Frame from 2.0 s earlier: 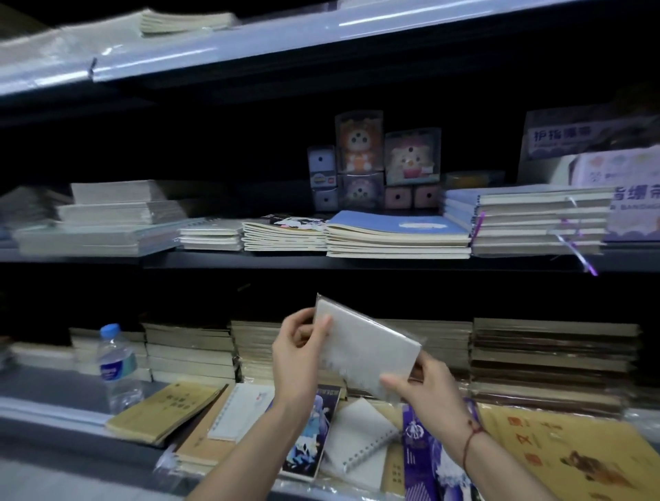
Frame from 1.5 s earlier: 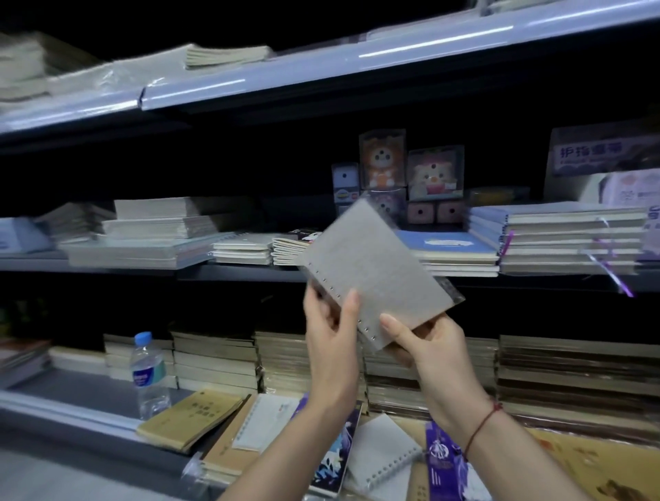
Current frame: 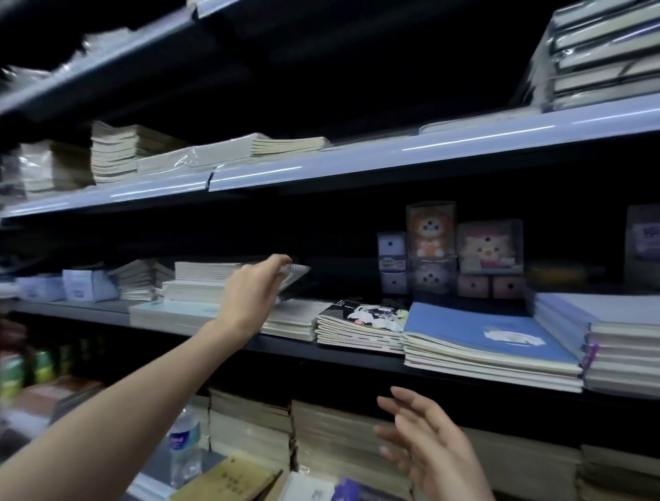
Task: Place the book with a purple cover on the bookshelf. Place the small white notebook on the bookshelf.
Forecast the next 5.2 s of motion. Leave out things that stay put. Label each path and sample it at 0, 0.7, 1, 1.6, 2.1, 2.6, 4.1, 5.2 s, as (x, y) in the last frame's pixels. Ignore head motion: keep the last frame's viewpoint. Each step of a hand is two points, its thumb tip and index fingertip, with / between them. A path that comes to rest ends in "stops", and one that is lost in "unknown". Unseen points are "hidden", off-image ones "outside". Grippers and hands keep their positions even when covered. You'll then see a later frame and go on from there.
small white spiral notebook: (289, 275) (314, 303) (313, 304) (305, 305) (299, 305) (301, 303) (290, 305) (290, 305)
left hand: (284, 271)/(288, 260) (310, 317)/(314, 297) (293, 310)/(304, 298) (277, 303)/(280, 300) (270, 308)/(272, 305) (275, 298)/(273, 292) (335, 319)/(342, 295) outside
right hand: (391, 423)/(385, 396) (374, 406)/(367, 385) (365, 390)/(359, 369) (362, 286)/(355, 280) (309, 283)/(315, 287) (307, 283)/(316, 284) (381, 339)/(373, 316) outside

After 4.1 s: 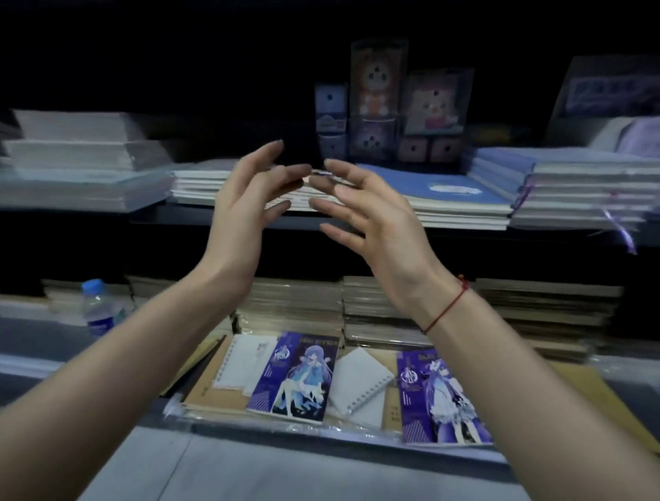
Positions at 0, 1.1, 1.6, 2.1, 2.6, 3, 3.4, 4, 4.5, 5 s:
small white spiral notebook: (360, 380) (360, 380) (360, 380) (360, 379) (361, 383) (355, 353) (368, 359) (404, 369) (409, 385) (407, 373)
left hand: (279, 168)/(284, 142) (343, 362)/(340, 351) (355, 399)/(350, 373) (370, 407)/(366, 379) (345, 410)/(359, 388) (341, 377)/(338, 359) (349, 379)/(358, 375) (373, 370)/(385, 372) (378, 384)/(393, 380) (375, 380)/(385, 376)
right hand: (336, 189)/(325, 165) (427, 363)/(418, 353) (406, 379)/(401, 374) (420, 382)/(415, 379) (425, 384)/(420, 380) (423, 381)/(417, 378) (414, 377)/(411, 377) (417, 395)/(422, 374) (430, 386)/(431, 384) (425, 381)/(430, 371)

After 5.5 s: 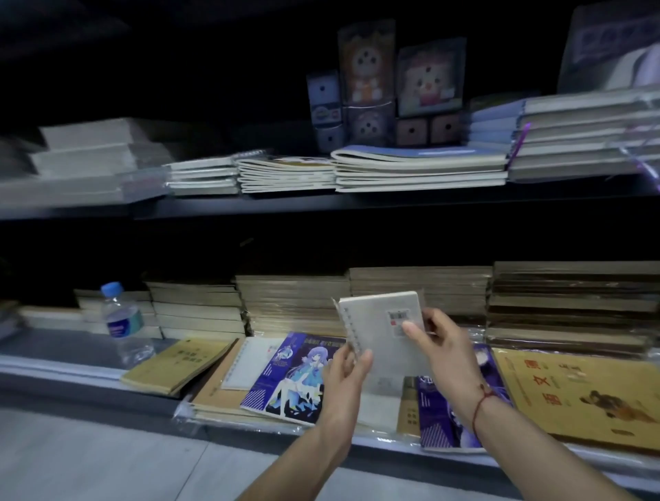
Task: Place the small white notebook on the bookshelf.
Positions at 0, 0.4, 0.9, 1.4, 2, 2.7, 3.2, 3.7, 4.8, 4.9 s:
small white spiral notebook: (385, 335) (326, 284) (267, 195) (188, 131) (179, 95) (212, 145) stops
left hand: (379, 345)/(365, 336) (301, 295)/(309, 293) (213, 216)/(217, 195) (133, 134)/(136, 118) (133, 85)/(139, 90) (174, 145)/(195, 162) (181, 153)/(196, 162) (177, 153)/(184, 158) (140, 166)/(159, 167) (150, 166)/(166, 168)
right hand: (407, 321)/(406, 314) (356, 270)/(353, 260) (297, 220)/(286, 199) (204, 162)/(205, 157) (188, 120)/(188, 103) (221, 150)/(237, 158) (227, 155)/(234, 150) (222, 165)/(239, 142) (259, 158)/(271, 136) (266, 162)/(276, 142)

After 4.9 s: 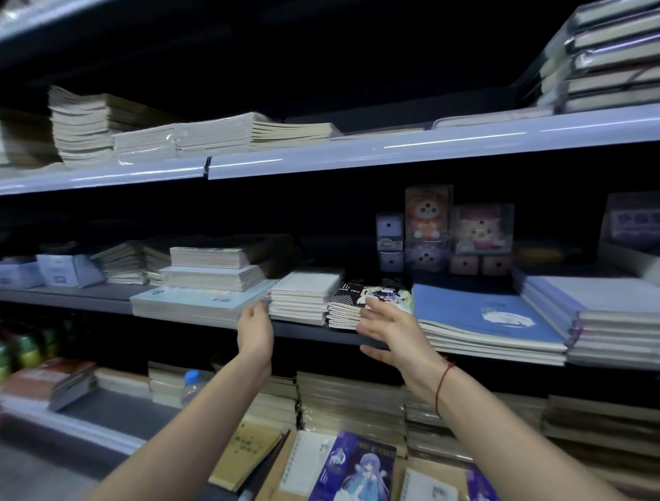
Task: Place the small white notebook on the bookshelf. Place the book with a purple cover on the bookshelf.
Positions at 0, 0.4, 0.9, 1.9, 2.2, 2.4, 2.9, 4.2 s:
purple book with standing anime girl: (482, 489) (482, 489) (482, 489) (482, 489) outside outside outside outside
left hand: (262, 304)/(269, 299) (308, 315)/(315, 311) (395, 385)/(409, 391) outside outside outside outside outside
right hand: (362, 323)/(365, 297) (389, 336)/(386, 319) (442, 413)/(434, 390) outside outside outside outside outside

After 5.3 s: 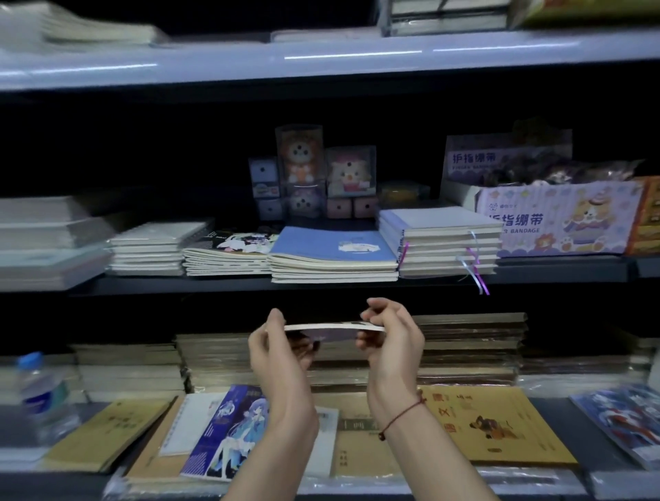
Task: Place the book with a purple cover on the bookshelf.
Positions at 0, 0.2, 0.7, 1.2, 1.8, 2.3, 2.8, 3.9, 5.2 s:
purple book with standing anime girl: (332, 330) (325, 299) (195, 244) (286, 229) (282, 229) (260, 224) (232, 202) (237, 233) (235, 238)
left hand: (275, 310)/(285, 317) (249, 277)/(270, 291) (139, 246)/(151, 236) (228, 282)/(226, 249) (226, 286)/(220, 259) (201, 278)/(196, 252) (172, 205)/(181, 200) (207, 234)/(212, 228) (211, 247)/(211, 237)
right hand: (373, 322)/(366, 307) (370, 289)/(363, 274) (273, 288)/(271, 247) (322, 284)/(323, 249) (319, 279)/(329, 243) (297, 306)/(312, 244) (250, 232)/(269, 193) (265, 239)/(263, 238) (249, 247)/(255, 237)

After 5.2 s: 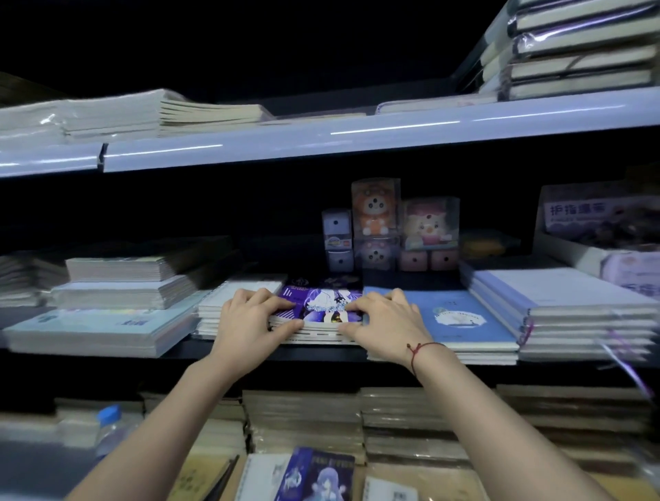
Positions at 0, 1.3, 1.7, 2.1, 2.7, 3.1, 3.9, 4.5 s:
purple book with seated anime girl: (318, 479) (318, 479) (318, 479) outside outside outside outside outside
left hand: (302, 320)/(294, 302) outside outside outside outside outside (304, 489)/(306, 494) (288, 486)/(296, 484)
right hand: (340, 319)/(341, 303) outside outside outside outside outside (375, 494)/(368, 499) (381, 465)/(369, 438)

